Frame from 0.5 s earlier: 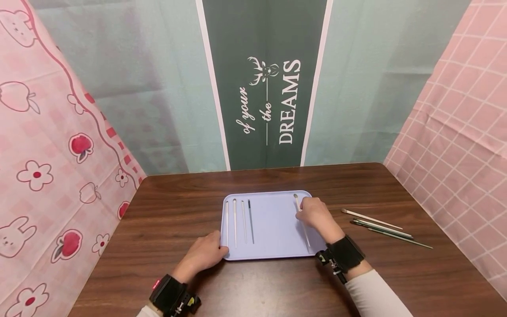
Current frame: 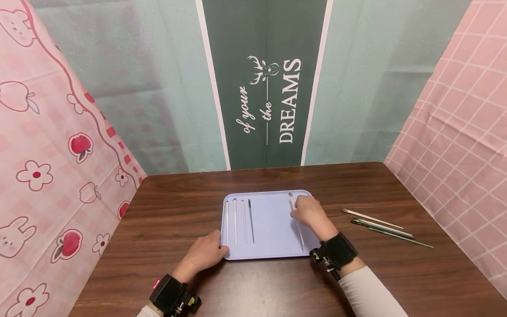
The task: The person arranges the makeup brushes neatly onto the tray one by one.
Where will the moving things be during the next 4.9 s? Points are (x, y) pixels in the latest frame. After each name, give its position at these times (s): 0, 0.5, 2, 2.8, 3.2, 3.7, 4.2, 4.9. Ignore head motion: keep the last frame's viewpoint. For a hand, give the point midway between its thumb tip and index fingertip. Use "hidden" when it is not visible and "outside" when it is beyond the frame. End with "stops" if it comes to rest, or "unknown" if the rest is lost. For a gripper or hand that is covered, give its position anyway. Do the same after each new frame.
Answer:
white makeup brush: (296, 221) (291, 219) (267, 220) stops
right hand: (303, 215) (298, 215) (273, 215) (268, 215) (267, 216) (266, 217) (265, 217) (267, 209)

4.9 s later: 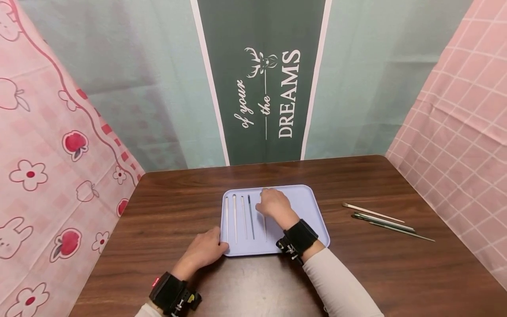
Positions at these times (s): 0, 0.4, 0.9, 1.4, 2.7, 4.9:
right hand: (267, 206) (274, 204) (295, 206) (311, 209) (347, 219) (400, 235)

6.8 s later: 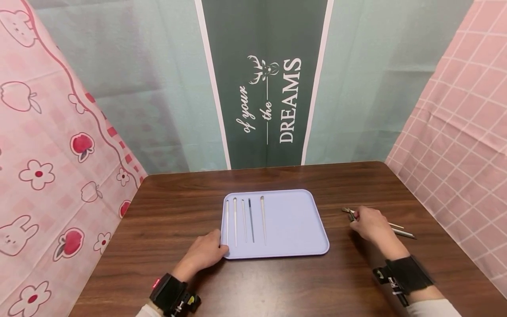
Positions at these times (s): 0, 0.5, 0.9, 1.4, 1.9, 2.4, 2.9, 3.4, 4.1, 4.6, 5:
thin green makeup brush: (365, 232) (346, 230) (334, 227) (318, 224) (305, 221) (293, 221) (284, 220) (277, 220) stops
right hand: (364, 225) (350, 221) (339, 218) (322, 213) (308, 212) (297, 212) (287, 211) (281, 212) (278, 212) stops

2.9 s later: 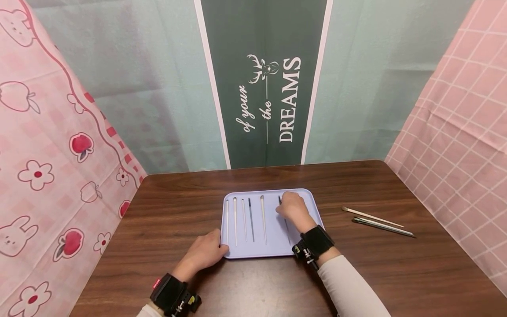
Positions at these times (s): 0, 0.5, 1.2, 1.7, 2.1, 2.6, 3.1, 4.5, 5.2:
thin green makeup brush: (284, 219) (277, 219) (274, 220) stops
right hand: (287, 211) (281, 211) (278, 211) (278, 212) (276, 210) (282, 205) (293, 208) (333, 215) (354, 221)

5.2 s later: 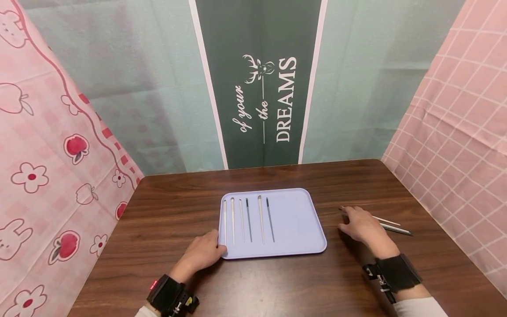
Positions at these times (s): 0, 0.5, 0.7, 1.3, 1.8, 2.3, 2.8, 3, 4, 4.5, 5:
black makeup brush: (379, 226) (379, 226) (379, 226) (379, 226) (379, 227) (378, 227) (375, 227) (374, 226) (341, 220) (323, 217) (309, 215)
right hand: (351, 220) (366, 224) (372, 227) (379, 229) (383, 227) (386, 228) (384, 228) (382, 229) (345, 216) (327, 214) (315, 213)

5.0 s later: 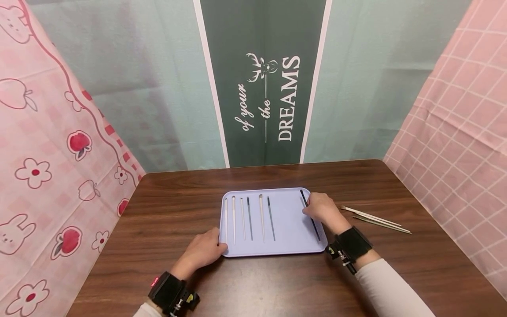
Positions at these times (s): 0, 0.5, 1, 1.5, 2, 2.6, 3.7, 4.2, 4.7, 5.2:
black makeup brush: (311, 215) (299, 214) (290, 216) (284, 216) stops
right hand: (316, 212) (306, 212) (296, 213) (290, 213) (287, 213) (287, 215) (338, 211) (374, 216) (391, 227) (388, 228)

